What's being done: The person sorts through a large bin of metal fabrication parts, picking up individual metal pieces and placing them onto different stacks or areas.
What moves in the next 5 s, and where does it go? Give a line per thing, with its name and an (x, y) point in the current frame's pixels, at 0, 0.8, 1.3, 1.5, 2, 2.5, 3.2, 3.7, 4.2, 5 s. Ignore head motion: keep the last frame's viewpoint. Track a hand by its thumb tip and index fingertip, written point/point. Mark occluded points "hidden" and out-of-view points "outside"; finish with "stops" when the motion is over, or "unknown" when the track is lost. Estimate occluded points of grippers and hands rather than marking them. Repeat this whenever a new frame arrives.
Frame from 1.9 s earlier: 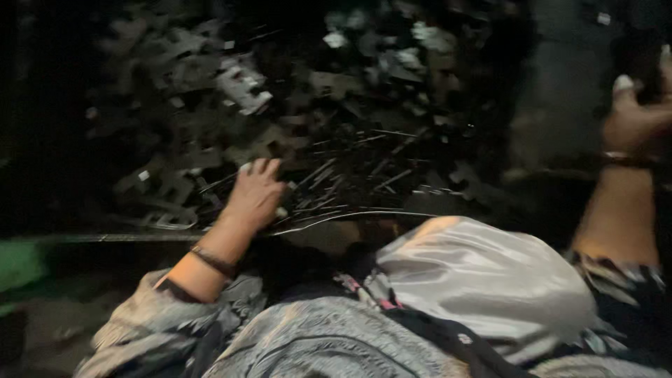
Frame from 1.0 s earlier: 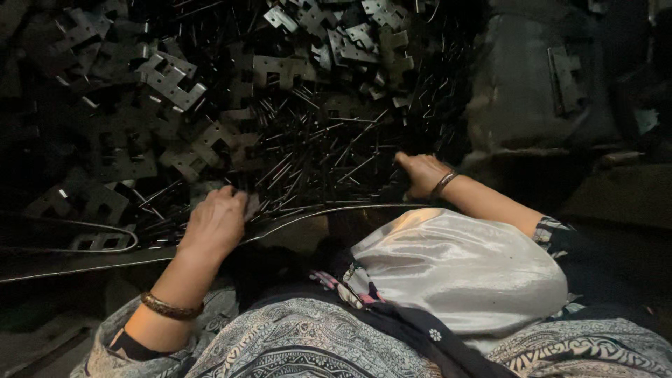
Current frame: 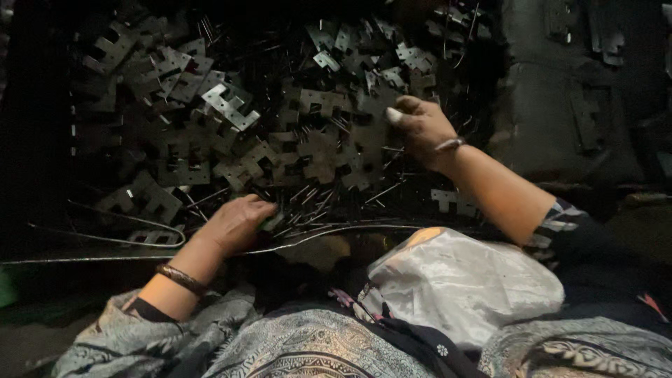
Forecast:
notched steel hinge plate: (271, 218) (335, 183) hidden hidden hidden hidden hidden hidden hidden hidden
dark notched hinge plate: (376, 107) (335, 190) (524, 114) (575, 94) (579, 111) (579, 111) hidden hidden hidden hidden
notched steel hinge plate: hidden hidden hidden (243, 155) (272, 168) (201, 124) (268, 178) (306, 172) (376, 135) hidden
dark notched hinge plate: hidden hidden (359, 164) (359, 164) (330, 161) (378, 145) (396, 145) (351, 136) (379, 142) hidden
left hand: (260, 221)/(268, 214) (328, 165)/(362, 164) (255, 171)/(248, 154) (264, 180)/(253, 157) (263, 185)/(258, 164) (204, 110)/(216, 110) (268, 184)/(266, 168) (295, 158)/(304, 149) (282, 190)/(284, 168) (254, 178)/(259, 175)
right hand: (390, 115)/(384, 109) (357, 207)/(337, 184) (594, 95)/(618, 70) (562, 111)/(582, 99) (375, 186)/(351, 182) (386, 139)/(380, 130) (401, 134)/(401, 121) (357, 156)/(353, 116) (390, 148)/(376, 126) (484, 146)/(482, 131)

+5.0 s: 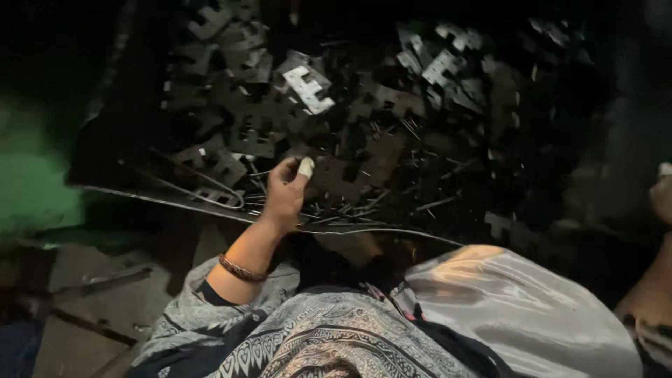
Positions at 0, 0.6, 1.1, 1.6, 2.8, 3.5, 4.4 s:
small metal hinge piece: (295, 163) (226, 226) (54, 334) outside hidden hidden hidden
notched steel hinge plate: hidden hidden hidden hidden (336, 126) (317, 103) (303, 118)
dark notched hinge plate: hidden hidden hidden hidden hidden (456, 149) (480, 137)
left hand: (312, 165)/(317, 163) (223, 228)/(221, 215) outside outside (342, 159)/(345, 132) (329, 119)/(330, 85) (320, 135)/(325, 116)
right hand: (549, 174)/(550, 158) (446, 188)/(438, 175) (458, 152)/(453, 136) unknown

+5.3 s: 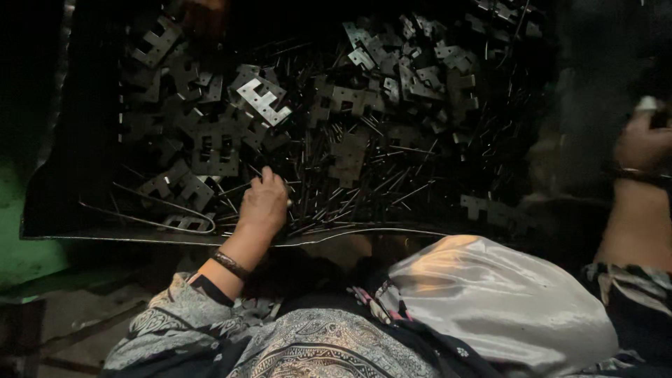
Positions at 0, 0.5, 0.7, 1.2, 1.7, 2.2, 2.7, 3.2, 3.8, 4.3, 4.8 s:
shiny notched hinge plate: hidden (300, 179) (265, 151) (307, 171) (296, 159) (295, 165) (281, 162) (367, 163) hidden hidden hidden
dark notched hinge plate: (349, 158) (349, 158) (343, 168) (363, 158) (391, 146) (425, 146) (411, 144) (370, 150) (631, 96) (628, 124) hidden
notched steel hinge plate: hidden hidden hidden hidden hidden hidden hidden hidden hidden (319, 133) (259, 135)
dark notched hinge plate: hidden hidden hidden hidden hidden hidden hidden hidden (395, 175) (390, 179) (424, 135)
left hand: (277, 200)/(270, 184) (308, 198)/(293, 175) (280, 157)/(281, 151) (294, 170)/(292, 158) (266, 183)/(269, 168) (300, 179)/(296, 157) (293, 163)/(294, 150) (366, 168)/(363, 145) (299, 164)/(285, 153) (319, 147)/(318, 137) (281, 136)/(286, 130)
right hand: (608, 114)/(621, 109) (381, 156)/(372, 157) (356, 184)/(332, 173) (403, 163)/(392, 150) (410, 151)/(399, 139) (433, 159)/(433, 145) (424, 154)/(421, 130) (395, 168)/(381, 136) (632, 119)/(650, 107) (400, 194)/(385, 172) (444, 152)/(443, 127)

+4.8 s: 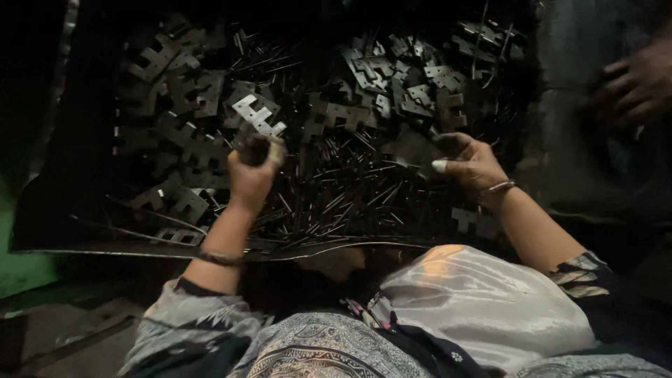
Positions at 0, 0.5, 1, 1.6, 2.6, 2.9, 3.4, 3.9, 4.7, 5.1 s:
notched steel hinge plate: (257, 147) (373, 155) hidden hidden hidden hidden hidden hidden hidden hidden
dark notched hinge plate: (415, 150) (384, 144) (475, 137) (605, 126) hidden hidden hidden hidden hidden hidden
notched steel hinge plate: hidden hidden (278, 139) (302, 135) (302, 197) (280, 182) (348, 169) (486, 108) hidden hidden
gray notched hinge plate: hidden hidden hidden (394, 151) (427, 164) (400, 183) (351, 173) (502, 108) (601, 142) (601, 142)
shiny notched hinge plate: hidden hidden hidden hidden hidden hidden hidden (254, 104) (251, 130) (320, 138)
left hand: (279, 148)/(284, 142) (379, 165)/(374, 150) (298, 168)/(292, 161) (311, 144)/(311, 137) (299, 199)/(292, 192) (282, 170)/(290, 161) (353, 166)/(363, 163) (280, 156)/(240, 107) (247, 139)/(263, 126) (324, 154)/(313, 130)
right hand: (434, 166)/(433, 143) (399, 168)/(396, 138) (583, 137)/(602, 94) (392, 165)/(400, 140) (440, 179)/(435, 162) (406, 184)/(394, 164) (375, 193)/(361, 163) (504, 144)/(514, 107) (430, 140)/(438, 93) (436, 145)/(438, 118)

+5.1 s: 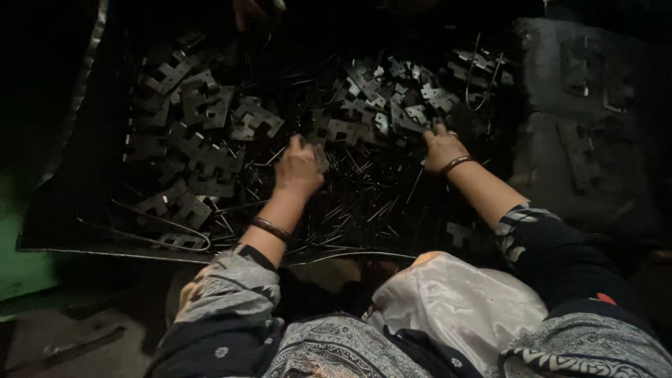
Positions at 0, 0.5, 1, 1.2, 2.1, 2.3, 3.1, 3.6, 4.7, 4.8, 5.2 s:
shiny notched hinge plate: (315, 155) (317, 152) (279, 179) (353, 183) hidden hidden hidden hidden hidden hidden hidden
dark notched hinge plate: (435, 130) (427, 141) (404, 159) (372, 175) hidden hidden hidden hidden hidden hidden hidden
notched steel hinge plate: hidden hidden hidden hidden (228, 166) (287, 189) (223, 157) (291, 174) (379, 190) (456, 137) hidden
gray notched hinge plate: hidden hidden hidden hidden hidden hidden (370, 156) (427, 184) (402, 173) (463, 132) (547, 127)
E-shaped steel hinge plate: hidden hidden hidden hidden hidden hidden (324, 222) (324, 222) (324, 222) (319, 221) (304, 217)
left hand: (320, 170)/(308, 148) (320, 167)/(310, 163) (284, 168)/(288, 161) (341, 170)/(363, 162) (243, 189)/(234, 175) (289, 198)/(282, 196) (242, 185)/(237, 161) (288, 179)/(286, 172) (374, 193)/(379, 178) (350, 217)/(353, 190) (315, 228)/(315, 224)
right hand: (427, 161)/(428, 135) (428, 160)/(422, 139) (418, 171)/(415, 147) (391, 188)/(381, 159) (597, 131)/(609, 121) (521, 139)/(541, 138) (388, 166)/(375, 156) (452, 169)/(434, 158) (413, 178)/(407, 163) (472, 153)/(474, 132) (540, 139)/(559, 124)

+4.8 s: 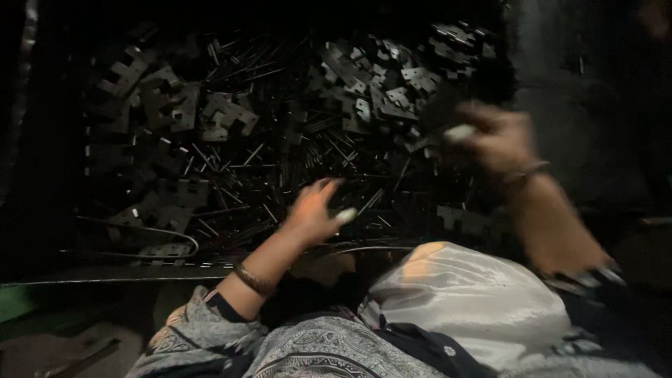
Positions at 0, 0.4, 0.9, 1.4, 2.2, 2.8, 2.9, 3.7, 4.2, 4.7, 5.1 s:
gray notched hinge plate: (446, 118) (536, 106) (570, 135) hidden hidden hidden hidden hidden hidden hidden hidden
E-shaped steel hinge plate: (303, 219) (289, 214) (267, 206) (246, 184) (299, 205) hidden hidden hidden hidden hidden hidden
dark notched hinge plate: hidden hidden (302, 136) (413, 130) (373, 157) hidden hidden hidden hidden hidden hidden
notched steel hinge plate: hidden hidden hidden hidden hidden hidden (187, 169) (309, 144) (304, 138) (354, 180) (429, 121)
gray notched hinge plate: hidden hidden hidden hidden hidden hidden hidden (402, 106) (433, 140) (366, 170) (433, 123)
left hand: (339, 210)/(341, 181) (304, 223)/(303, 219) (268, 207)/(274, 196) (277, 192)/(272, 167) (319, 187)/(326, 171) (224, 184)/(205, 177) (221, 184)/(207, 177) (318, 146)/(316, 136) (315, 142)/(318, 135) (349, 160)/(370, 159) (342, 161)/(330, 163)
right hand: (461, 137)/(462, 115) (531, 117)/(551, 100) (316, 145)/(309, 143) (421, 120)/(397, 114) (372, 176)/(365, 142) (562, 114)/(579, 88) (584, 122)/(617, 93) (412, 124)/(395, 113) (431, 137)/(427, 118) (398, 190)/(361, 192) (463, 134)/(457, 114)

